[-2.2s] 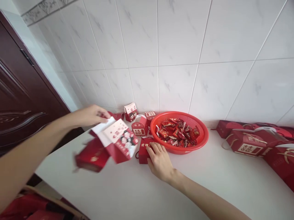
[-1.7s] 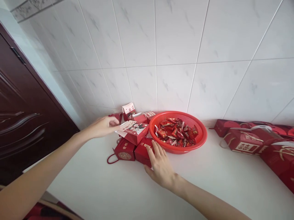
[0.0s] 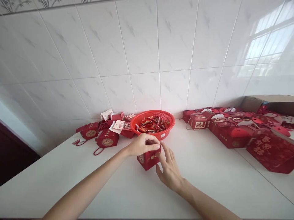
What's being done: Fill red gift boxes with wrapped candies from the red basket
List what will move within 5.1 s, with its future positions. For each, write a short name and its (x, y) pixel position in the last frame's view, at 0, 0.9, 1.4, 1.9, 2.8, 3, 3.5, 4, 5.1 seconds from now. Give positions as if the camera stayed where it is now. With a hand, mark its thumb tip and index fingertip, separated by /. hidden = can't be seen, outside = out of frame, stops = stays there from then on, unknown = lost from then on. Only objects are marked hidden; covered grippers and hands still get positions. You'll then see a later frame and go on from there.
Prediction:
red gift box with gold lettering and cord handle: (149, 158) (151, 156) (157, 163) (158, 161) (151, 163) (151, 158) (154, 152) (153, 152) (150, 153)
left hand: (160, 147)/(161, 150) (154, 143)/(144, 150) (148, 170)/(163, 147) (151, 173)/(164, 143) (145, 150)/(147, 145) (146, 146)/(147, 139) (146, 153)/(155, 140) (146, 151)/(151, 139) (142, 154)/(141, 144)
right hand: (162, 164)/(155, 153) (158, 157)/(154, 149) (158, 156)/(159, 149) (165, 150)/(168, 156) (156, 168)/(157, 144) (156, 163)/(159, 142) (158, 157)/(163, 140) (158, 157)/(164, 139) (156, 159)/(160, 137)

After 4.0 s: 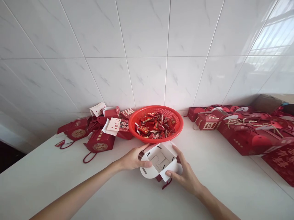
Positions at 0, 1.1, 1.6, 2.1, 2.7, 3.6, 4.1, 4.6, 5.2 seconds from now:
left hand: (153, 165)/(156, 144) (147, 169)/(145, 152) (146, 132)/(147, 132) unknown
right hand: (167, 171)/(172, 145) (166, 176)/(168, 143) (168, 128)/(167, 127) (163, 117)/(163, 117) (163, 119)/(163, 119) (167, 112)/(168, 114) (164, 116)/(168, 117) (164, 115)/(167, 117) (167, 115)/(170, 116)

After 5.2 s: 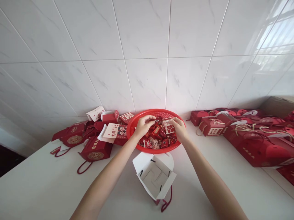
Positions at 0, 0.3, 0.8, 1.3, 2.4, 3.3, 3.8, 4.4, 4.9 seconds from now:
handful of red wrapped candies: (169, 126) (169, 126) (169, 125) (169, 126) (169, 126) (167, 132) (167, 131) (166, 131) (169, 128)
left hand: (155, 121)/(155, 119) (151, 127)/(154, 126) (159, 150)/(159, 144) (163, 148)/(160, 148) (159, 130)/(163, 126) (151, 136)/(148, 135) (154, 130)/(156, 125) (158, 143)/(157, 138) (159, 131)/(158, 126)

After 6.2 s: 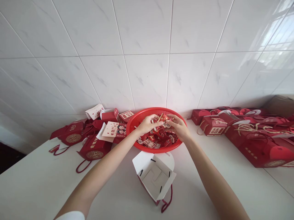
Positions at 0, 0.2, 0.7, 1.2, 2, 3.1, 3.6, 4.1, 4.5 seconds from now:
left hand: (164, 122)/(161, 121) (164, 122)/(161, 120) (161, 122)/(160, 117) (145, 142)/(153, 135) (147, 145)/(156, 138) (162, 141)/(165, 140) (160, 132)/(163, 131) (160, 132)/(160, 132) (156, 143)/(158, 140)
right hand: (165, 120)/(166, 116) (166, 119)/(166, 117) (168, 116)/(169, 118) (170, 115)/(169, 117) (170, 115)/(169, 117) (171, 115)/(171, 117) (171, 115)/(170, 116) (169, 115)/(170, 118) (169, 116)/(169, 119)

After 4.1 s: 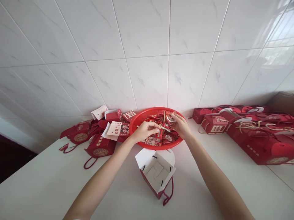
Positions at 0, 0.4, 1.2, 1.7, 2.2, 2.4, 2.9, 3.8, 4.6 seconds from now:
red gift box with gold lettering and cord handle: (156, 172) (156, 172) (156, 172) (156, 172) (156, 172) (156, 172) (156, 172) (156, 173) (153, 179)
handful of red wrapped candies: (170, 120) (169, 120) (170, 119) (175, 117) (176, 116) (176, 116) (174, 118) (163, 132) (153, 178)
left hand: (161, 130)/(161, 129) (157, 139)/(159, 137) (152, 131)/(158, 130) (166, 148)/(176, 147) (162, 129)/(170, 130) (162, 135)/(170, 135) (162, 143)/(161, 139) (147, 172)/(147, 160) (140, 184)/(146, 162)
right hand: (170, 114)/(170, 117) (169, 114)/(169, 118) (170, 113)/(171, 116) (176, 110)/(176, 114) (178, 110)/(178, 113) (177, 111)/(178, 114) (175, 111)/(176, 114) (161, 125)/(159, 124) (158, 163)/(149, 167)

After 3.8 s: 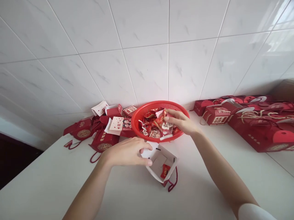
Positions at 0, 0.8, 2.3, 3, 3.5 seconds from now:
red gift box with gold lettering and cord handle: (160, 164) (158, 170) (168, 176) (170, 172) (170, 169)
handful of red wrapped candies: (165, 125) (158, 169) hidden hidden hidden
left hand: (151, 163)/(151, 152) (146, 174)/(150, 154) (163, 178)/(165, 163) (171, 168)/(168, 160) (173, 158)/(174, 151)
right hand: (163, 118)/(161, 117) (161, 155)/(153, 159) (175, 174)/(169, 165) (184, 184)/(189, 183) (187, 156)/(185, 157)

